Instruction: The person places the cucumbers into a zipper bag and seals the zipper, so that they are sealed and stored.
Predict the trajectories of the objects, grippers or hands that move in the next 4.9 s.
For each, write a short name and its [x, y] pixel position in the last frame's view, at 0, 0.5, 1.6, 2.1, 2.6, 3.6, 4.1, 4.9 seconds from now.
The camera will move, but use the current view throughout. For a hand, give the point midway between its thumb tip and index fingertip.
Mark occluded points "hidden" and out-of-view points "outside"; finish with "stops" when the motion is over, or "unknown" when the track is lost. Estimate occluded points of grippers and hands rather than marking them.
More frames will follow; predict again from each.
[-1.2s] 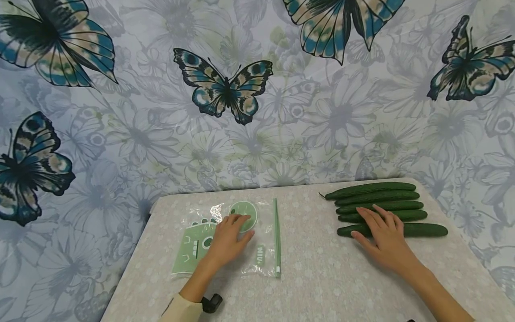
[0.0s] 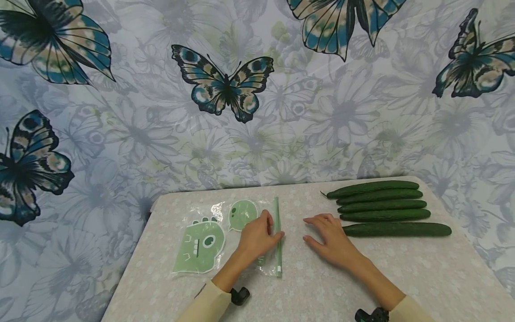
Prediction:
left hand: [270, 229] [266, 226] [256, 226] [248, 221] [246, 219] [254, 226] stops
right hand: [298, 229] [287, 231] [272, 235] [274, 235] [270, 238] [270, 234] [290, 231] [390, 227]

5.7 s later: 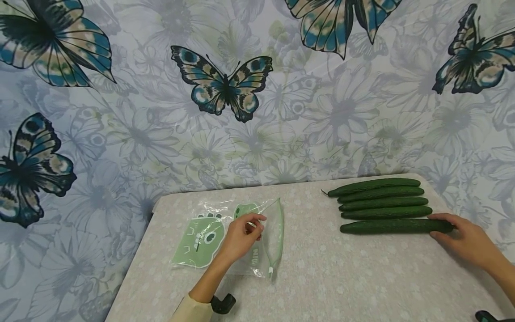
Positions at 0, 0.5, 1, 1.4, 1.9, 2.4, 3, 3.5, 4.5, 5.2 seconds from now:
clear zipper bag with green dinosaur print: [230, 237] [230, 237] [230, 237] [229, 238] [230, 237] [229, 236] [232, 235] [238, 234] [242, 235] [244, 237]
long dark green cucumber: [397, 226] [399, 228] [403, 230] [404, 229] [382, 224] [346, 225] [320, 226] [291, 226] [256, 233] [263, 239]
left hand: [259, 223] [258, 222] [260, 222] [259, 222] [259, 222] [260, 220] [264, 220] [271, 217] [276, 217] [277, 219]
right hand: [421, 226] [423, 229] [427, 230] [428, 228] [405, 223] [370, 224] [337, 221] [312, 221] [280, 226] [293, 235]

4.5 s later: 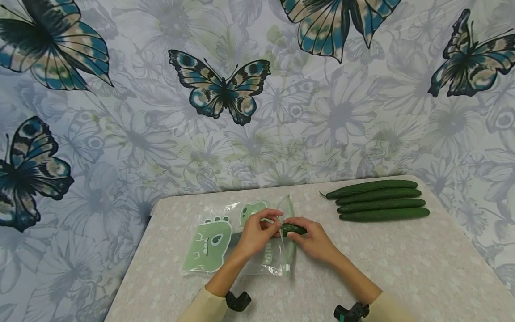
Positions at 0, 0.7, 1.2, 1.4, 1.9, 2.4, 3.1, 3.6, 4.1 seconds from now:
clear zipper bag with green dinosaur print: [241, 238] [243, 240] [244, 240] [245, 239] [241, 237] [246, 230] [254, 240] stops
long dark green cucumber: [254, 236] [261, 242] [266, 239] [266, 236] [255, 232] [252, 228] [255, 241] [256, 254] [256, 254]
left hand: [275, 220] [275, 222] [267, 225] [268, 223] [271, 219] [272, 215] [276, 223] [272, 229] [270, 229]
right hand: [279, 229] [292, 238] [295, 233] [295, 228] [283, 226] [281, 224] [286, 236] [318, 230] [387, 217]

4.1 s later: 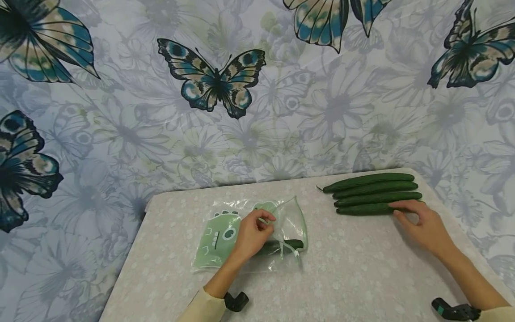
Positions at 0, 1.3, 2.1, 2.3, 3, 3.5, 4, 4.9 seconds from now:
long dark green cucumber: [381, 208] [386, 213] [382, 210] [375, 212] [342, 220] [321, 223] [299, 227] [268, 231]
right hand: [383, 210] [405, 215] [404, 213] [396, 214] [362, 219] [338, 221] [317, 223] [288, 226]

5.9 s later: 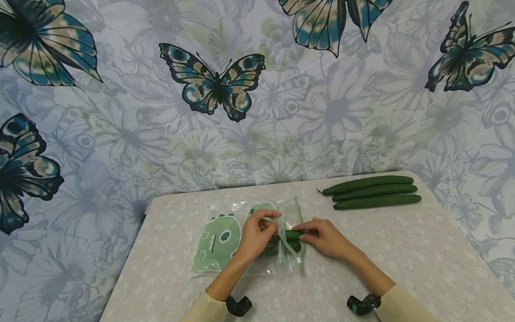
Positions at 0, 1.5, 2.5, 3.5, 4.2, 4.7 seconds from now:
long dark green cucumber: [377, 200] [377, 200] [379, 203] [378, 207] [349, 213] [329, 215]
right hand: [290, 234] [372, 204] [404, 202] [407, 209] [378, 211] [356, 210]

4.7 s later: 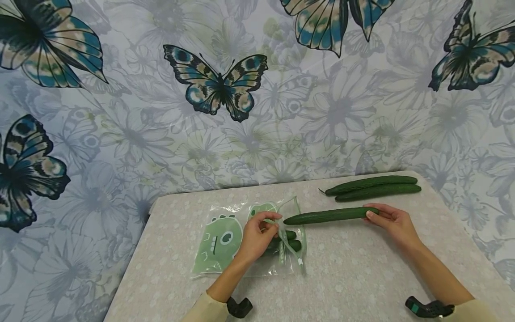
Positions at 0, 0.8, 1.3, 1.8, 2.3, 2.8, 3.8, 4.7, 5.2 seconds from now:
long dark green cucumber: [332, 215] [320, 216] [298, 219] [274, 221] [266, 222] [257, 225] [253, 229] stops
right hand: [359, 210] [345, 212] [324, 211] [303, 212] [292, 212] [279, 216] [302, 221] [399, 188] [404, 189]

